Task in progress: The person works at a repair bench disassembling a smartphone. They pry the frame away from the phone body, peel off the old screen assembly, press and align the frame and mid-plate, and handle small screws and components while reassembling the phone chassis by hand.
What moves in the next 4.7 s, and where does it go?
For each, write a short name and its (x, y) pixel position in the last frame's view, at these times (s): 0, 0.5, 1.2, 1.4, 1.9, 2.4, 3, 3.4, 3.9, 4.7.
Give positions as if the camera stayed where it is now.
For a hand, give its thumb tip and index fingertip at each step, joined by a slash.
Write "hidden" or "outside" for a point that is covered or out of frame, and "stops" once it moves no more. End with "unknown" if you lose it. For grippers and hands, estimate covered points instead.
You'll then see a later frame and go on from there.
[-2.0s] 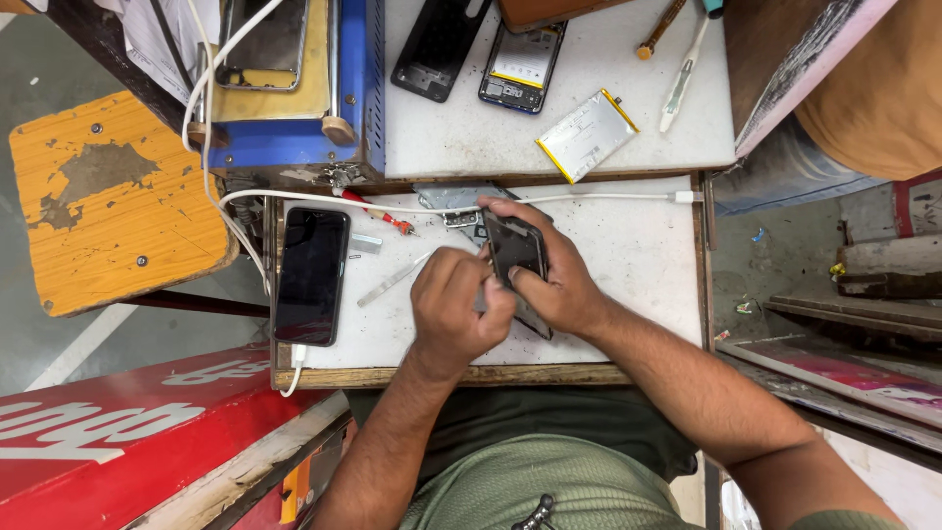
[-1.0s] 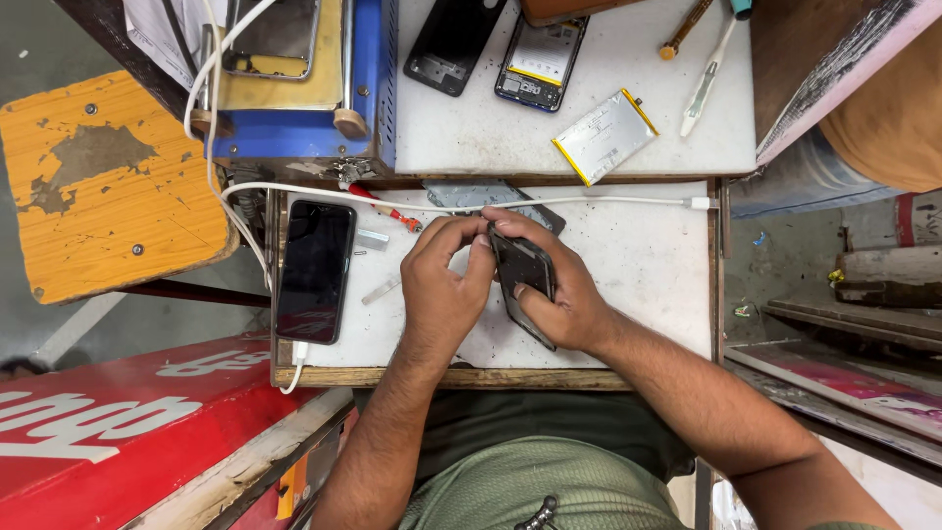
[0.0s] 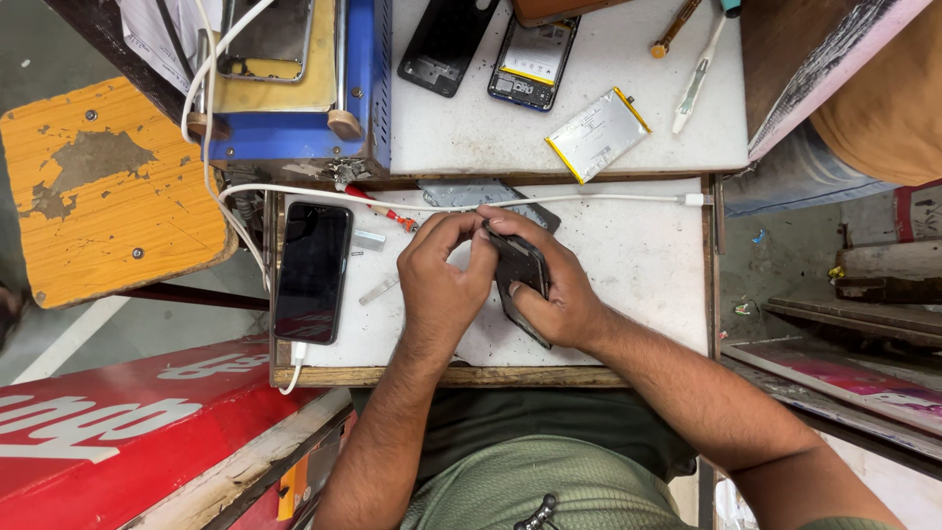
grey and black phone mid-frame: (520, 281) (521, 281) (521, 278) (538, 270) (538, 279) (530, 281) stops
small metal scraping blade: hidden hidden (462, 258) (418, 284) (465, 303) (452, 299) (439, 295) (430, 292) hidden hidden
left hand: (482, 233)/(480, 219) (482, 232)/(482, 220) (479, 238)/(479, 229) (434, 263)/(439, 262) (487, 291)/(479, 269) (501, 246)/(491, 258) (493, 263)/(482, 269) (460, 272)/(449, 273) (490, 275)/(484, 273) (493, 270)/(493, 259)
right hand: (525, 288)/(496, 225) (526, 287)/(496, 224) (527, 284)/(501, 213) (538, 274)/(527, 189) (545, 255)/(533, 196) (531, 275)/(517, 227) (531, 273)/(514, 225) (531, 277)/(516, 229) (532, 275)/(513, 229) (533, 271)/(519, 222)

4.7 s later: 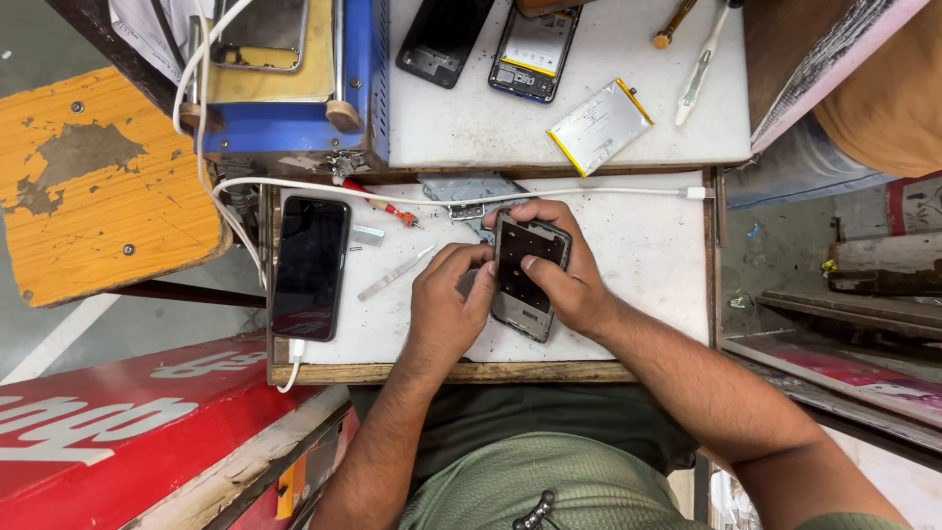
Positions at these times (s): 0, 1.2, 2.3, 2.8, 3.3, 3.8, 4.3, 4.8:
grey and black phone mid-frame: (528, 275) (529, 274) (521, 248) (505, 271) (492, 255) stops
left hand: (493, 265)/(492, 253) (495, 271)/(487, 271) (452, 290)/(458, 281) (456, 245)/(456, 230) (470, 238)/(467, 223) (476, 217)/(471, 205) (475, 222)/(470, 210) (486, 222)/(483, 211)
right hand: (534, 265)/(520, 216) (534, 261)/(522, 209) (584, 219)/(586, 190) (511, 247)/(493, 218) (504, 250)/(491, 217) (493, 257)/(484, 211) stops

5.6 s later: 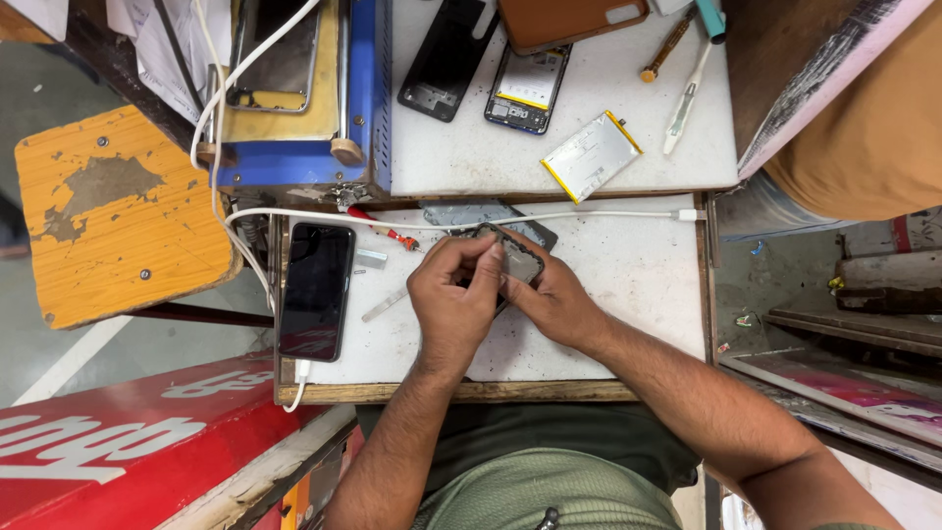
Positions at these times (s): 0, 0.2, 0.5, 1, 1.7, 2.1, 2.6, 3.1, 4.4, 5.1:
grey and black phone mid-frame: (503, 274) (496, 255) (502, 276) (495, 280) (495, 281) (505, 268) (496, 285) (503, 281) (510, 311) (506, 316)
left hand: (496, 249)/(494, 240) (521, 261)/(519, 253) (484, 241)/(482, 233) (484, 241)/(481, 236) (472, 236)/(467, 228) (497, 247)/(492, 241) (473, 237)/(466, 230) (476, 234)/(468, 227) (470, 257)/(460, 252) (466, 262)/(458, 255)
right hand: (500, 280)/(492, 235) (503, 272)/(494, 236) (498, 279)/(493, 230) (495, 281)/(489, 230) (495, 283)/(486, 229) (502, 281)/(490, 229) (494, 285)/(485, 231) (497, 288)/(486, 234) (508, 280)/(494, 259) (502, 293)/(480, 252)

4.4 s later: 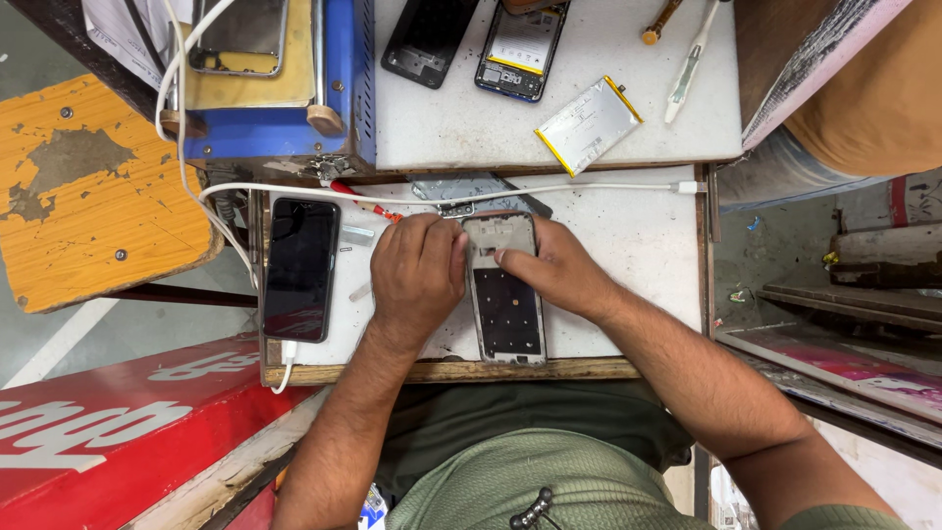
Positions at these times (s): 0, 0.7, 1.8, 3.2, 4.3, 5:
grey and black phone mid-frame: (505, 289) (500, 293) (511, 308) (516, 319) (511, 312) (472, 282)
left hand: (463, 232)/(453, 228) (458, 238)/(450, 230) (470, 254)/(462, 241) (483, 262)/(475, 244) (489, 238)/(487, 224) (443, 246)/(436, 218)
right hand: (502, 256)/(488, 235) (497, 270)/(474, 227) (499, 282)/(479, 264) (497, 288)/(486, 282) (490, 275)/(480, 278) (480, 263)/(463, 234)

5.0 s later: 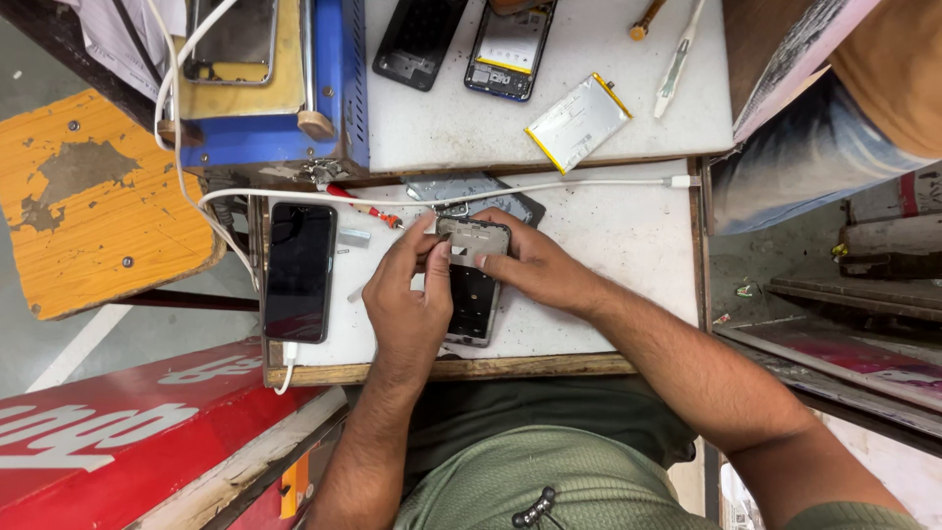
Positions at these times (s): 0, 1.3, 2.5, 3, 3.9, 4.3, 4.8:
grey and black phone mid-frame: (471, 281) (482, 254) (483, 244) (482, 250) (484, 250) (474, 256) (459, 280)
left hand: (441, 246)/(433, 219) (460, 230)/(455, 222) (468, 243)/(469, 239) (464, 235)/(465, 232) (457, 234)/(459, 229) (452, 222)/(449, 225) (411, 256)/(415, 240)
right hand: (479, 262)/(462, 234) (473, 273)/(462, 230) (470, 275)/(466, 219) (473, 274)/(464, 221) (474, 279)/(464, 231) (474, 277)/(466, 228) (485, 271)/(472, 210)

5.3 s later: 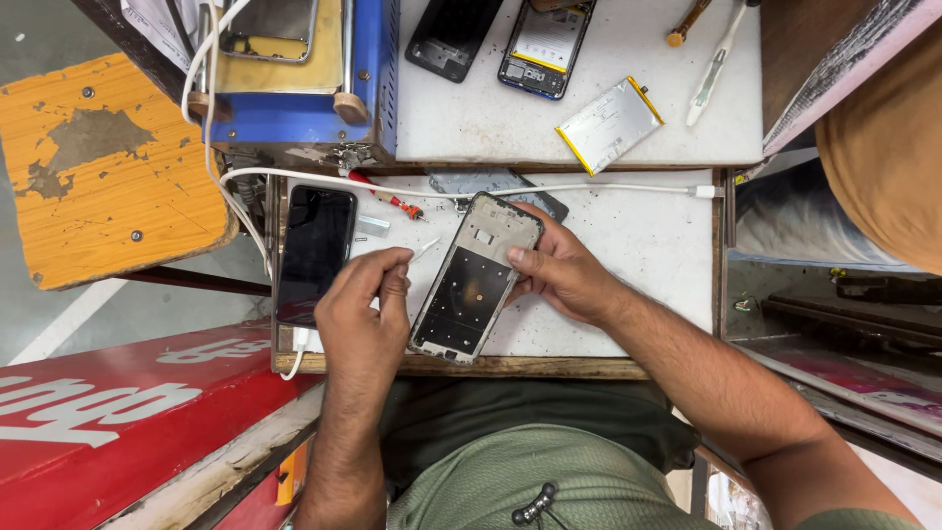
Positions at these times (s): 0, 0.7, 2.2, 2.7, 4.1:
grey and black phone mid-frame: (474, 277) (494, 248) (482, 225) (485, 245) (465, 236)
left hand: (405, 264)/(401, 252) (482, 222)/(479, 215) (498, 229)/(497, 220) (465, 213)/(462, 207) (504, 229)/(503, 222)
right hand: (513, 250)/(497, 207) (496, 255)/(484, 216) (491, 243)/(477, 208) (488, 261)/(480, 214) (490, 263)/(487, 209)

